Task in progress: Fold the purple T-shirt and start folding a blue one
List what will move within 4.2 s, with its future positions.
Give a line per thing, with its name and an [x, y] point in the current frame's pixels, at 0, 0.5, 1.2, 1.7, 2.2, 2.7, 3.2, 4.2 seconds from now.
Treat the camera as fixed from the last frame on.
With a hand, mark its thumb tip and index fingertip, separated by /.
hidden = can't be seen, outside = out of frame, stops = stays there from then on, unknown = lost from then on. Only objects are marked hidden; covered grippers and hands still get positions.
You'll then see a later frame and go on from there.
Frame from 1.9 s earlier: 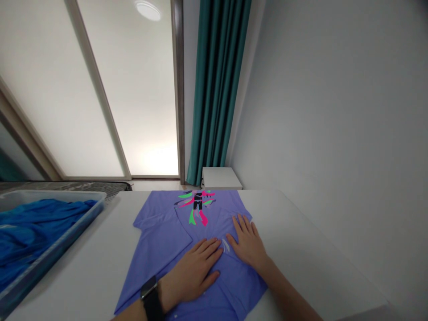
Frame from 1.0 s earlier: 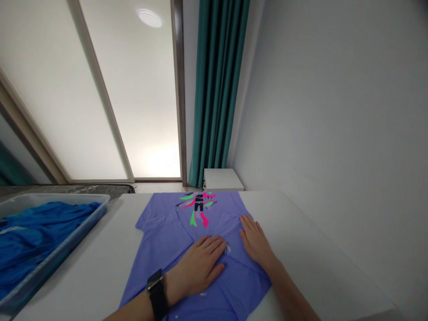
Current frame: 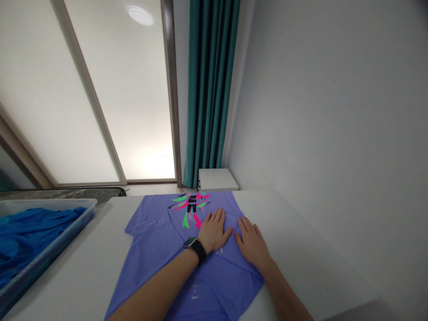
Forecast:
left hand: [231, 228]/[226, 213] [231, 230]/[228, 214] [216, 233]/[213, 217] [163, 252]/[167, 230] [156, 260]/[161, 234] [167, 253]/[172, 229] [166, 238]/[174, 237] [169, 245]/[176, 245]
right hand: [236, 233]/[238, 220] [236, 231]/[235, 217] [235, 233]/[234, 220] [212, 240]/[212, 223] [199, 244]/[204, 224] [198, 237]/[199, 221] [201, 241]/[192, 247] [205, 234]/[198, 233]

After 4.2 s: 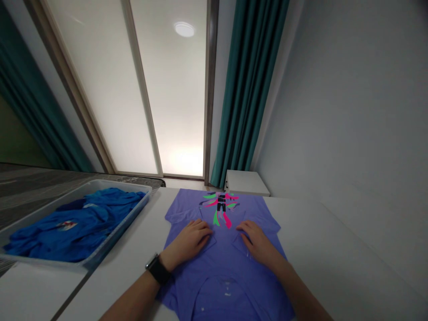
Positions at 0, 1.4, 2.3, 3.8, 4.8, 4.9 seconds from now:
left hand: [210, 237]/[216, 239] [246, 291]/[245, 259] [246, 288]/[246, 260] [201, 242]/[205, 223] [185, 241]/[188, 224] [184, 231]/[186, 216]
right hand: [243, 235]/[235, 232] [250, 212]/[250, 214] [247, 235]/[249, 220] [239, 251]/[238, 230] [238, 252]/[237, 232] [241, 244]/[240, 226]

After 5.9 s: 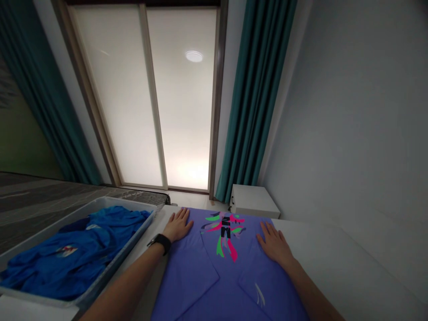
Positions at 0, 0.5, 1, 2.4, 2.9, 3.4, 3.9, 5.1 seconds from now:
purple T-shirt: [227, 269] [227, 269] [227, 269] [226, 275] [225, 286] [226, 293] [225, 290] [223, 279]
left hand: [192, 221]/[189, 211] [194, 223]/[192, 211] [227, 277]/[230, 250] [200, 252]/[199, 235] [196, 267]/[196, 246] [192, 286]/[193, 261] [194, 274]/[195, 252] [196, 244]/[199, 230]
right hand: [258, 235]/[263, 224] [254, 239]/[257, 226] [231, 278]/[232, 253] [258, 266]/[258, 248] [260, 282]/[261, 258] [264, 305]/[263, 275] [263, 292]/[263, 268] [252, 258]/[251, 243]

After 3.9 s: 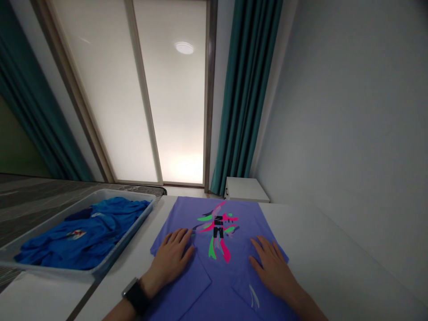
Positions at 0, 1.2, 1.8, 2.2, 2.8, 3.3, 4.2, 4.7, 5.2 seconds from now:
purple T-shirt: [220, 263] [218, 254] [220, 246] [220, 246] [221, 247] [219, 246] [219, 245] [220, 252] [221, 252]
left hand: [192, 247]/[193, 232] [194, 226]/[196, 215] [177, 198]/[175, 200] [178, 196]/[178, 197] [177, 197]/[179, 198] [179, 197]/[180, 198] [173, 196]/[173, 195] [166, 216]/[168, 214] [165, 222]/[167, 218]
right hand: [250, 257]/[251, 241] [242, 235]/[242, 223] [242, 237]/[242, 225] [242, 237]/[242, 225] [243, 237]/[242, 226] [259, 206]/[259, 206] [268, 206]/[267, 202] [273, 230]/[271, 222] [274, 232]/[271, 225]

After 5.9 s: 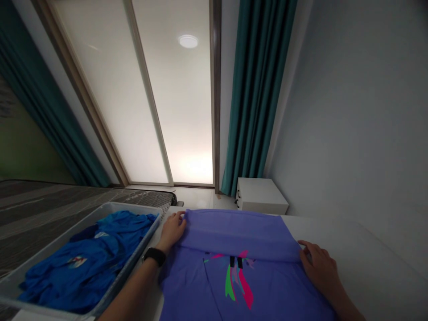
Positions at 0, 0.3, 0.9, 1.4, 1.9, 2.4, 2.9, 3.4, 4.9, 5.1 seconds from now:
purple T-shirt: [237, 270] [237, 267] [235, 261] [231, 258] [231, 251] [233, 253] [234, 252] [233, 253] [234, 256] [235, 257]
left hand: [183, 220]/[184, 214] [187, 212]/[189, 208] stops
right hand: [300, 250]/[297, 244] [300, 251]/[297, 244] [278, 249]/[273, 243] [199, 214]/[195, 213] [194, 211]/[194, 212] [203, 210]/[204, 211] [220, 210]/[220, 211] [227, 208]/[229, 209] [274, 213]/[273, 214] [275, 214]/[273, 210]

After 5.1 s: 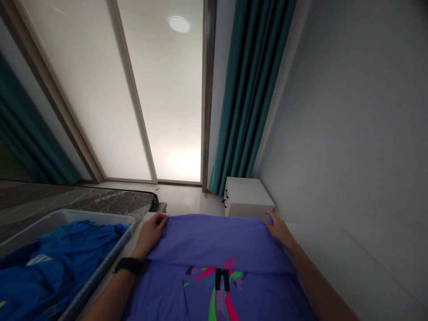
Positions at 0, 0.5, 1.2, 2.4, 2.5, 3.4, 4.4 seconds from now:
purple T-shirt: [221, 274] [221, 277] [222, 273] [223, 288] [222, 288] [222, 291] [222, 286]
left hand: [167, 219]/[167, 220] [165, 221]/[167, 218] [168, 204]/[165, 203] [161, 234]/[158, 240] [160, 236]/[159, 237] [156, 239]/[157, 237] [161, 224]/[163, 221]
right hand: [265, 221]/[263, 216] [270, 226]/[271, 230] [273, 210]/[274, 209] [283, 245]/[284, 250] [282, 248]/[281, 246] [289, 255]/[283, 245] [288, 255]/[283, 248]

